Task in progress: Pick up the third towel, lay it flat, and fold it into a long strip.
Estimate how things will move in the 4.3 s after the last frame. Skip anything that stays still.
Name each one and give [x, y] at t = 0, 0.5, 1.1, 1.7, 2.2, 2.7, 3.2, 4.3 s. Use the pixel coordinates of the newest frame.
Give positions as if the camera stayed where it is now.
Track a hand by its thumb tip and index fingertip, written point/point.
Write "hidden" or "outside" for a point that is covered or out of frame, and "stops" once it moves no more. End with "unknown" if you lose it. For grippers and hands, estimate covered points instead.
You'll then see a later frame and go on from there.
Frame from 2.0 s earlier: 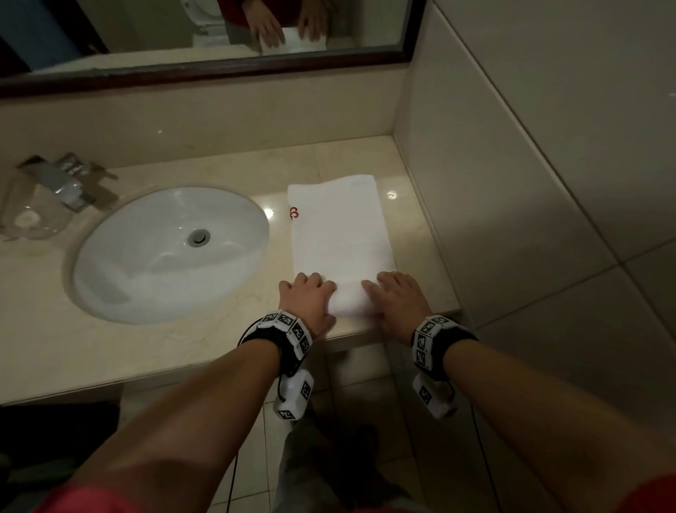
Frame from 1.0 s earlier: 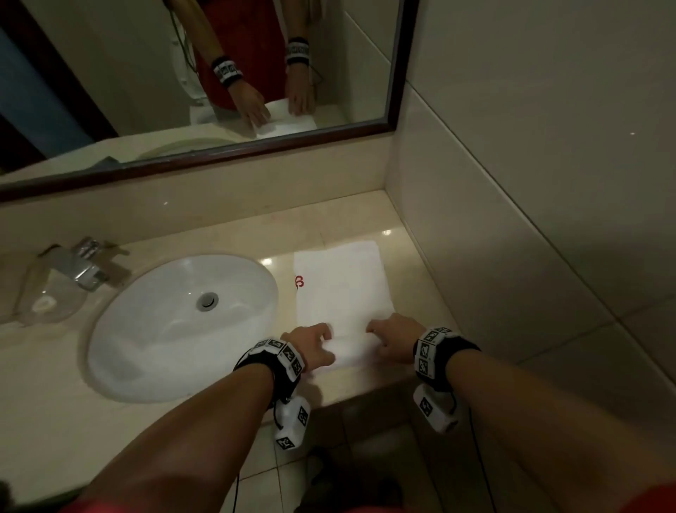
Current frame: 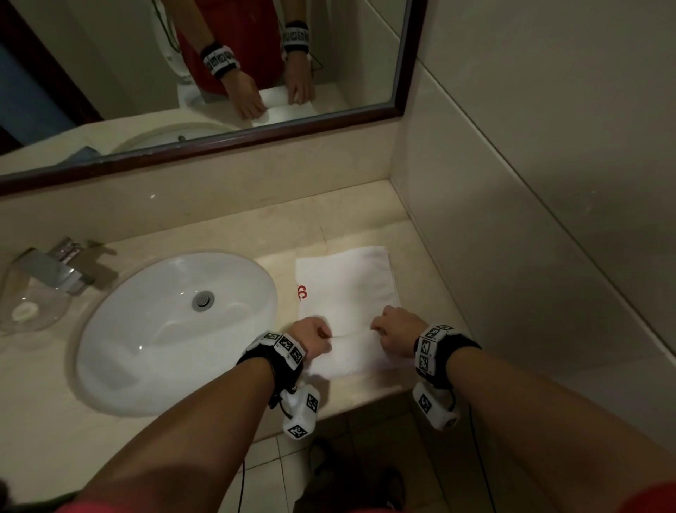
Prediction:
white towel with red logo: [349, 312] [351, 315] [354, 322] [351, 336] [356, 337] [354, 339] [353, 336] [359, 339]
left hand: [326, 347]/[331, 341] [344, 368]/[338, 344] [336, 382]/[342, 345] [346, 389]/[339, 359] [328, 385]/[334, 356] [332, 363]/[332, 346] [331, 356]/[327, 338] [335, 370]/[338, 340]
right hand: [380, 331]/[373, 328] [394, 360]/[388, 347] [400, 383]/[383, 349] [395, 379]/[375, 348] [380, 367]/[375, 343] [378, 343]/[375, 332] [380, 337]/[374, 328] [396, 380]/[373, 334]

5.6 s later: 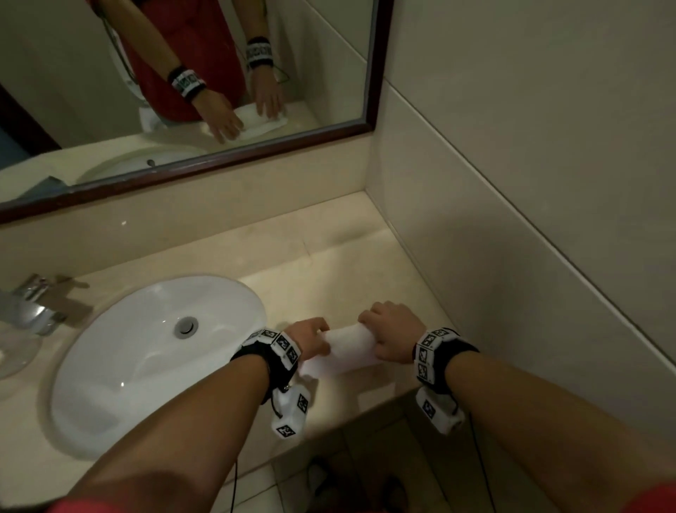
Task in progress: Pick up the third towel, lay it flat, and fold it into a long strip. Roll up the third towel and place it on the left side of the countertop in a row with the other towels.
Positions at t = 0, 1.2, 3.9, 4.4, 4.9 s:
white towel with red logo: [349, 347] [361, 365] outside outside outside
left hand: [327, 349]/[325, 332] [332, 348]/[299, 326] unknown
right hand: [374, 349]/[363, 321] [359, 383]/[359, 354] outside outside outside

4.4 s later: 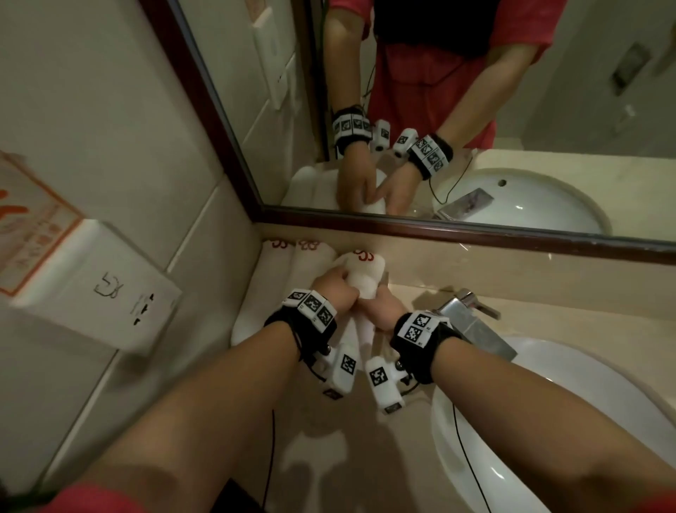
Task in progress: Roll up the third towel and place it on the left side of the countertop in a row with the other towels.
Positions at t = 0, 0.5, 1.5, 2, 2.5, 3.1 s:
white towel with red logo: [357, 305] [343, 301] [339, 307] [326, 302] [332, 305] [342, 308]
right hand: [341, 295]/[356, 292] [332, 296]/[345, 287] [342, 293]/[363, 268] [320, 292]/[342, 267] [340, 290]/[345, 269] [312, 292]/[304, 275]

